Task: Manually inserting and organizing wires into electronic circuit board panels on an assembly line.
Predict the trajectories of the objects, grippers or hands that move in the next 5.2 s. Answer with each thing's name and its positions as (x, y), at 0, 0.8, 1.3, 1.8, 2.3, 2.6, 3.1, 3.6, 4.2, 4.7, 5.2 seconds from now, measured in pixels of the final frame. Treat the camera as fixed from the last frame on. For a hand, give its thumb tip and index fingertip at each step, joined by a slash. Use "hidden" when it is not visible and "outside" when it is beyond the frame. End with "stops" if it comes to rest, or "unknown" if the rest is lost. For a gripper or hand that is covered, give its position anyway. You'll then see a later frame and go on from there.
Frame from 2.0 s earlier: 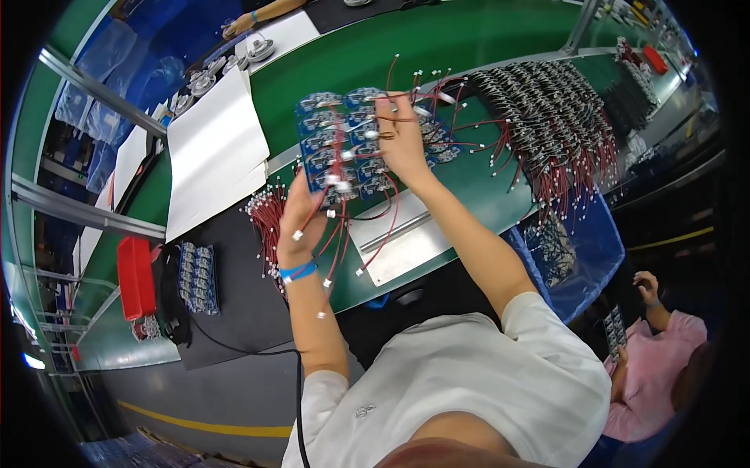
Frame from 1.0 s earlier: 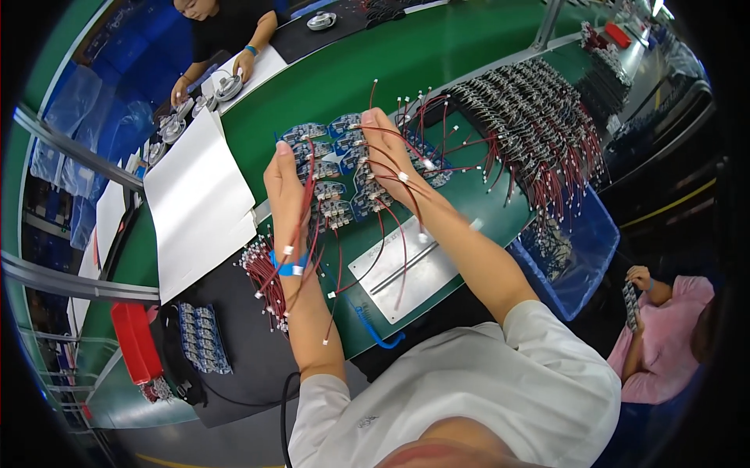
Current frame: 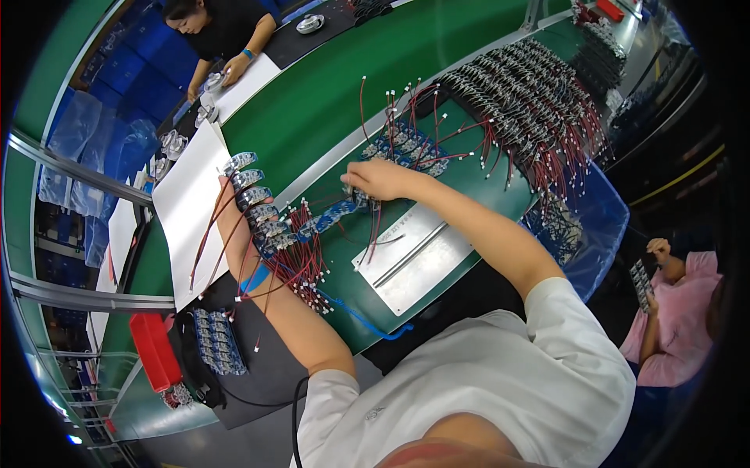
blue circuit board panel with red wires: (258, 202) (274, 193) (346, 259) (393, 257) (398, 259) (397, 240) (414, 245) (401, 242) (345, 198) stops
left hand: (222, 175)/(250, 178) (243, 177)/(262, 177) (305, 269)/(294, 248) (381, 284)/(364, 263) (391, 269)/(383, 257) (399, 242)/(390, 230) (414, 251)/(407, 242) (403, 227)/(390, 239) (325, 198)/(320, 201) (373, 194)/(364, 167) (329, 193)/(329, 167)
right hand: (342, 175)/(351, 179) (341, 174)/(348, 178) (385, 250)/(374, 239) (422, 233)/(421, 228) (424, 232)/(423, 227) (411, 218)/(412, 217) (423, 234)/(425, 228) (407, 198)/(409, 210) (368, 176)/(368, 172) (375, 293)/(367, 285) (397, 281)/(385, 274)

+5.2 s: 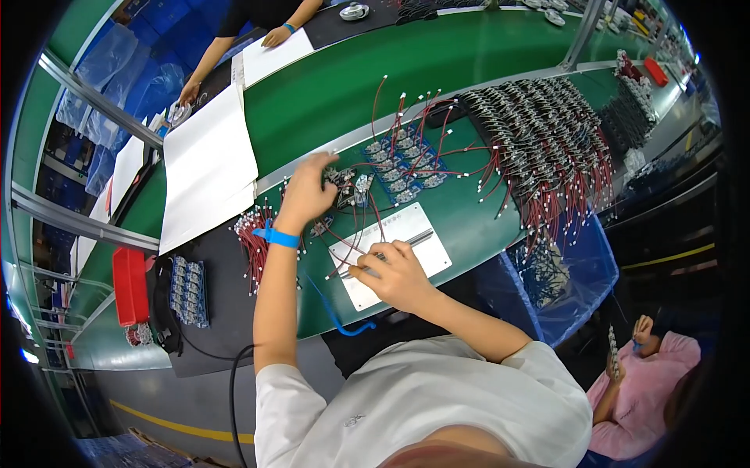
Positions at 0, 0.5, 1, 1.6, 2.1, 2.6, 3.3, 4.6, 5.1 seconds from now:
blue circuit board panel with red wires: (404, 164) (404, 166) (405, 133) (284, 110) (223, 140) (242, 118) (265, 122) (175, 156) (305, 131)
left hand: (327, 178)/(332, 154) (378, 154)/(363, 153) (372, 117)/(366, 117) (273, 129)/(275, 123) (226, 141)/(237, 131) (227, 135)/(243, 121) (226, 140)/(247, 122) (160, 181)/(173, 146) (291, 157)/(288, 126)
right hand: (366, 278)/(356, 268) (410, 275)/(405, 267) (396, 276)/(394, 265) (341, 305)/(335, 276) (367, 290)/(361, 272) (315, 315)/(313, 307) (557, 291)/(558, 291) (332, 230)/(346, 211) (410, 190)/(414, 183)

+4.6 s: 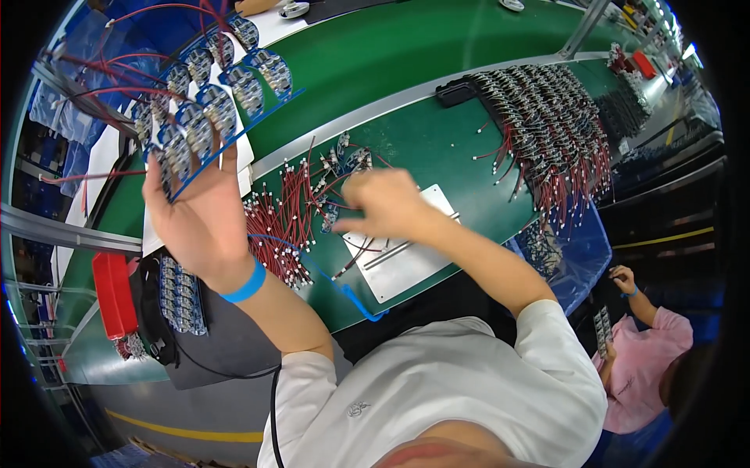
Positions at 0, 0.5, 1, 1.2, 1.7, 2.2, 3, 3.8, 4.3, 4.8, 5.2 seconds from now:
blue circuit board panel with red wires: (211, 103) (348, 98) (394, 200) (391, 216) (389, 217) (391, 215) (403, 160) (365, 157) (377, 166) (354, 164) (365, 165)
left hand: (147, 167)/(163, 119) (315, 132)/(305, 96) (359, 262)/(353, 210) (356, 268)/(361, 236) (377, 245)/(378, 237) (377, 238)/(375, 230) (372, 194)/(372, 166) (331, 176)/(347, 161) (335, 174)/(355, 162) (331, 178)/(340, 186) (326, 169)/(359, 173)
right hand: (345, 216)/(359, 194) (438, 171)/(437, 164) (437, 200)/(439, 197) (436, 206)/(439, 202) (435, 208)/(438, 202) (436, 209)/(440, 207) (451, 185)/(433, 195) (588, 272)/(578, 273) (459, 193)/(469, 162) (392, 144)/(394, 153) (395, 142)/(388, 159)

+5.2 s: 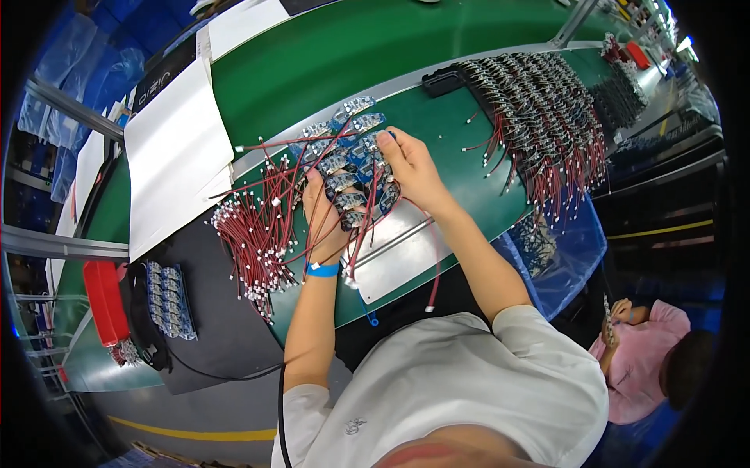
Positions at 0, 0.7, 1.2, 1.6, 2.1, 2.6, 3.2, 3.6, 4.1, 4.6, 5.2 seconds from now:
blue circuit board panel with red wires: (346, 161) (323, 162) (363, 194) (356, 199) (280, 195) (344, 216) (379, 240) (386, 240) (382, 232) (372, 222) (324, 140)
left hand: (306, 168)/(341, 170) (295, 166)/(320, 148) (322, 177)/(370, 177) (322, 181)/(347, 181) (236, 211)/(252, 177) (311, 248)/(318, 228) (350, 272)/(357, 242) (363, 275)/(371, 244) (389, 227)/(382, 213) (371, 206)/(369, 200) (285, 135)/(292, 130)
right hand: (376, 136)/(371, 154) (377, 99)/(383, 108) (391, 116)/(381, 110) (389, 122)/(383, 146) (366, 95)/(365, 105) (404, 214)/(402, 203) (423, 220)/(426, 215) (423, 219)/(425, 212) (404, 214)/(403, 207) (385, 171)/(388, 187) (377, 84)/(368, 102)

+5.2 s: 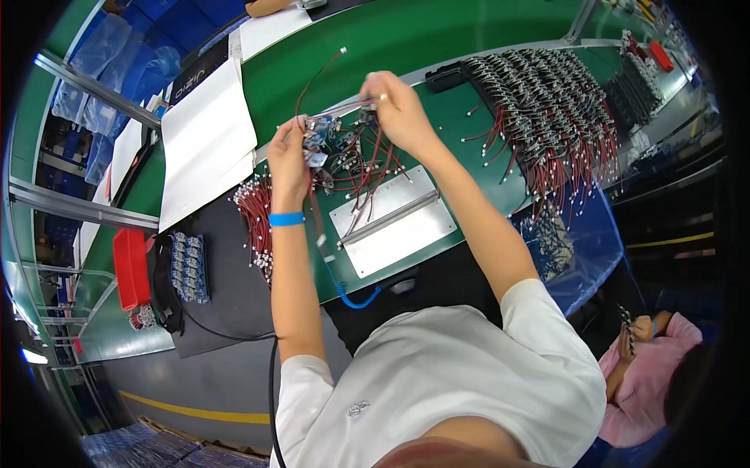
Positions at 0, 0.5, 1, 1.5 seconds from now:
blue circuit board panel with red wires: (334, 129) (351, 148) stops
left hand: (301, 124)/(308, 120) (339, 170)/(320, 142) (329, 170)/(308, 142) (291, 259)/(293, 254)
right hand: (374, 79)/(369, 95) (429, 64)/(427, 64) (397, 102)/(392, 97) (373, 244)/(369, 230)

